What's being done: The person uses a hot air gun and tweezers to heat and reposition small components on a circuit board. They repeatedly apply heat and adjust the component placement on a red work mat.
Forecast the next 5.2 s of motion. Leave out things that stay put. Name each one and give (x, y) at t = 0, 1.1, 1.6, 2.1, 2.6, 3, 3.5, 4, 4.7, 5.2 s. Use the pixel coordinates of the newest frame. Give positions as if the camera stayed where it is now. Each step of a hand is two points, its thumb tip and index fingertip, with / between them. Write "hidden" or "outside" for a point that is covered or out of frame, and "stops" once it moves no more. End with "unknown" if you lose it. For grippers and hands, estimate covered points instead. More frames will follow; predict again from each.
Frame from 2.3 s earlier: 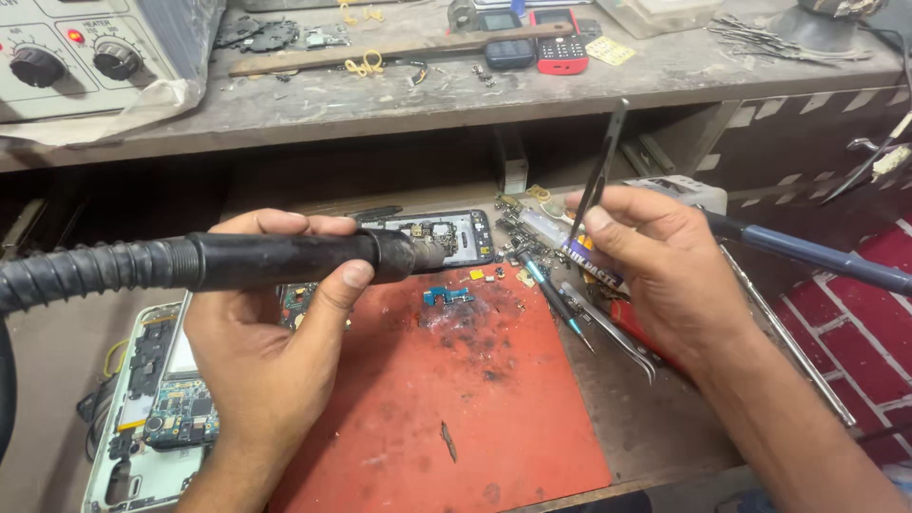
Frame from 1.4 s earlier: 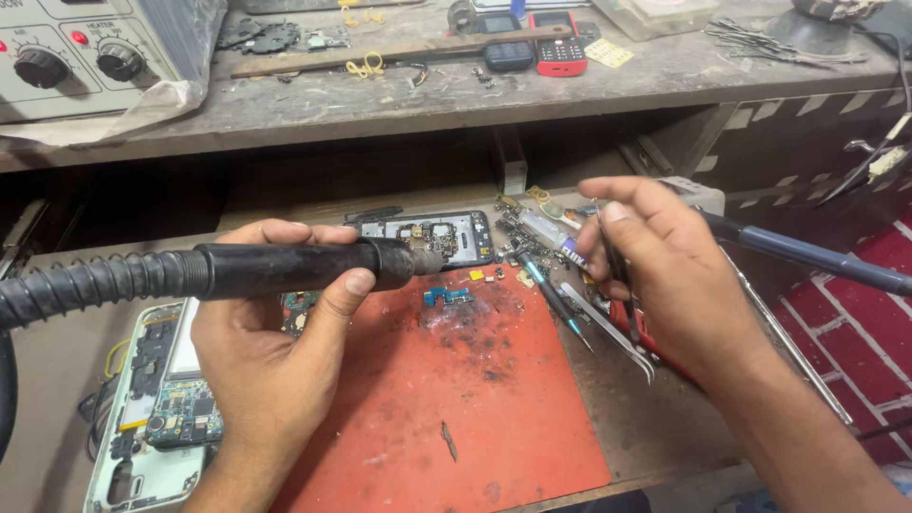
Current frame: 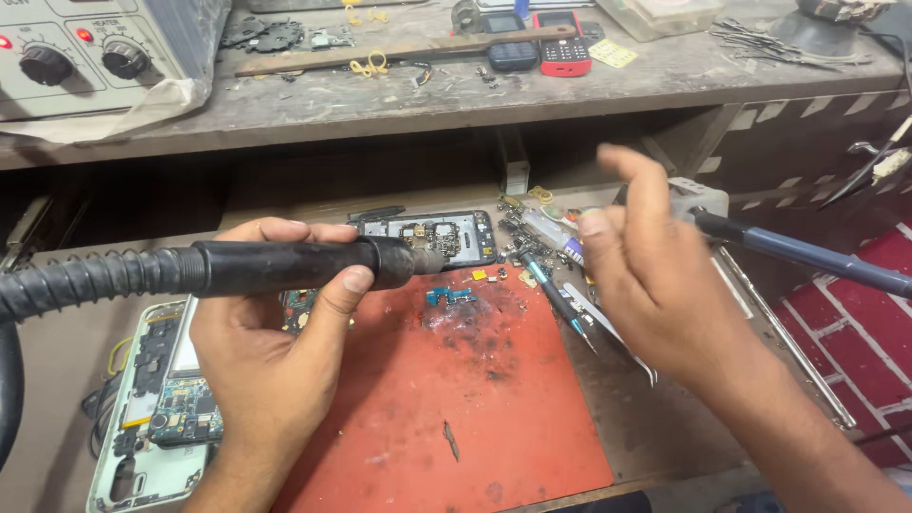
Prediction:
black hot air gun with ribbed hose: (302, 265) (262, 265) (274, 266) (278, 266) (278, 267) (287, 270) stops
dark metal tweezers: (620, 197) (573, 220) (562, 243) (561, 243) (562, 243) (557, 249) (557, 250) (551, 263) stops
left hand: (358, 272)/(301, 227) (324, 263)/(250, 226) (335, 266)/(269, 233) (338, 268)/(273, 225) (340, 267)/(276, 232) (349, 272)/(288, 234) (343, 275)/(280, 236) (343, 275)/(283, 237) (347, 278)/(286, 225) (347, 281)/(289, 232)
right hand: (595, 221)/(601, 161) (553, 243)/(553, 220) (547, 262)/(548, 242) (544, 261)/(547, 243) (543, 262)/(546, 246) (534, 267)/(540, 249) (536, 267)/(542, 246) (526, 281)/(532, 261) stops

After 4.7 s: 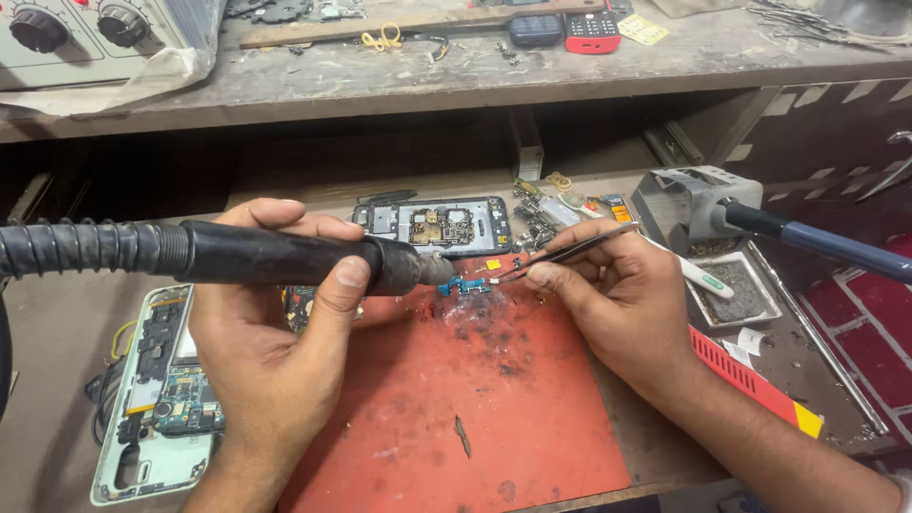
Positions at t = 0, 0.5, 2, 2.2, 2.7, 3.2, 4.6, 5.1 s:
dark metal tweezers: (567, 252) (568, 251) (574, 250) (575, 251) (571, 257) (573, 254) (588, 251) (585, 252)
right hand: (544, 269)/(548, 249) (545, 269)/(552, 248) (550, 267)/(554, 246) (548, 265)/(551, 252) (542, 272)/(550, 260) (543, 267)/(548, 254) (567, 270)/(568, 250) (566, 271)/(565, 253)

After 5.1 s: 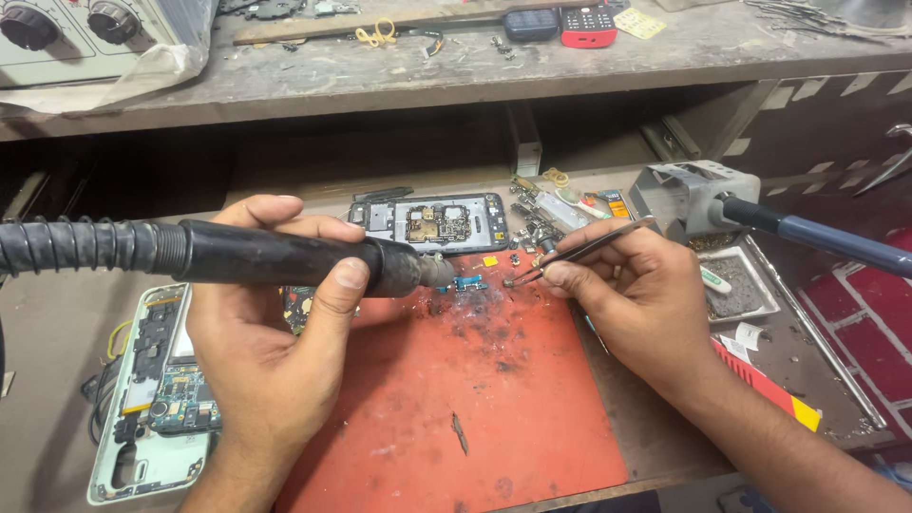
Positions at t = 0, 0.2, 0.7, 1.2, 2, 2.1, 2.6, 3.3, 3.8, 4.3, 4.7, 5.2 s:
black hot air gun with ribbed hose: (294, 261) (293, 260) (295, 260) (296, 260) (308, 262) stops
dark metal tweezers: (583, 248) (583, 248) (582, 246) (581, 245) (550, 244) (552, 247) (549, 256) (545, 259) (544, 260) (542, 260) (542, 260) (550, 253)
tiny silver connector component: (507, 284) (507, 284) (507, 284) (509, 282) (479, 276) (479, 277) (475, 286) stops
right hand: (564, 267)/(563, 248) (562, 269)/(564, 248) (561, 265)/(561, 250) (561, 264)/(561, 249) (532, 258)/(529, 244) (530, 261)/(528, 245) (520, 273)/(524, 254) (514, 278)/(519, 257) (513, 279)/(520, 260) (512, 278)/(521, 259) (511, 280)/(518, 261) (520, 271)/(524, 252)

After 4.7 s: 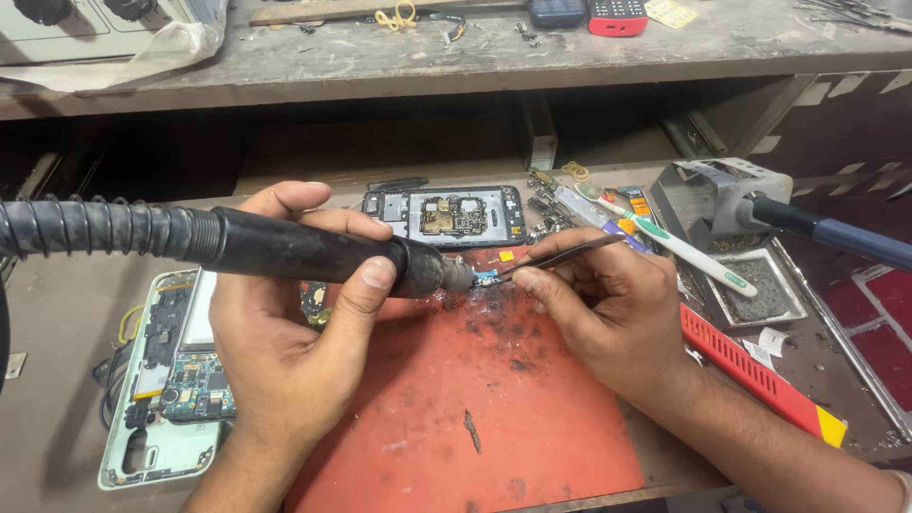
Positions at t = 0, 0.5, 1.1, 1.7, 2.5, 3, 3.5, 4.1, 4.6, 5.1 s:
left hand: (383, 267)/(318, 197) (384, 264)/(319, 204) (385, 260)/(320, 197) (393, 268)/(327, 192) (401, 272)/(336, 195) (400, 270)/(332, 194) (397, 271)/(328, 192) (395, 276)/(331, 198) (392, 269)/(324, 196) (384, 266)/(316, 196)
right hand: (526, 276)/(534, 256) (536, 267)/(540, 248) (534, 272)/(543, 257) (537, 269)/(544, 254) (538, 269)/(547, 252) (538, 267)/(542, 251) (544, 261)/(550, 245) (544, 259)/(550, 242) (544, 259)/(550, 244) (542, 261)/(541, 250)

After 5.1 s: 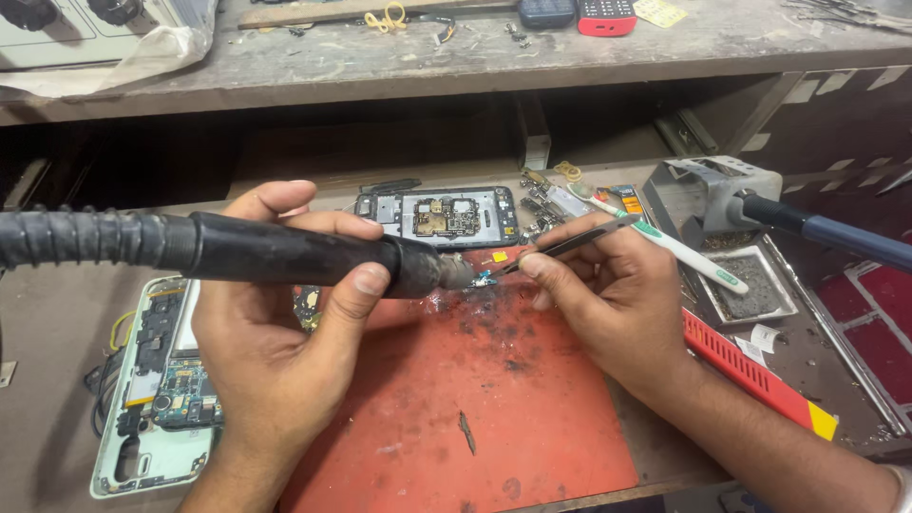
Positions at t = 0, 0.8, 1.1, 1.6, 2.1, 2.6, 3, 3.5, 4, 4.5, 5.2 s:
right hand: (535, 261)/(534, 249) (527, 269)/(530, 256) (529, 264)/(528, 252) (528, 268)/(528, 254) (524, 270)/(527, 258) (521, 273)/(526, 261) (519, 273)/(525, 259) (525, 270)/(528, 253) stops

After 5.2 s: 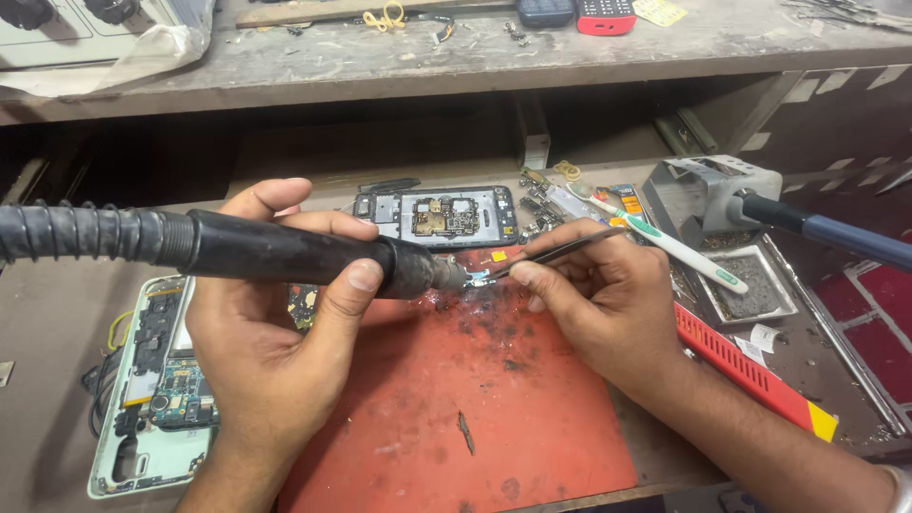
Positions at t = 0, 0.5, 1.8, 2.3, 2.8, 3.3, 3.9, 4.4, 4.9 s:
black hot air gun with ribbed hose: (304, 256) (285, 253) (288, 254) (289, 254) (292, 254) (259, 248) (251, 250) (283, 251) (286, 252)
dark metal tweezers: (556, 252) (611, 208) (593, 209) (591, 211) (594, 211) (567, 233) (539, 237) (536, 242) (531, 247)
left hand: (369, 263)/(299, 198) (355, 263)/(281, 194) (361, 255)/(289, 195) (362, 257)/(290, 197) (364, 261)/(289, 188) (326, 241)/(244, 183) (314, 241)/(228, 190) (347, 251)/(261, 186) (348, 249)/(271, 193)
right hand: (525, 269)/(525, 256) (572, 224)/(587, 198) (574, 229)/(582, 203) (573, 228)/(578, 206) (574, 229)/(582, 206) (539, 253)/(547, 231) (508, 260)/(518, 238) (509, 262)/(525, 242) (503, 268)/(518, 252)

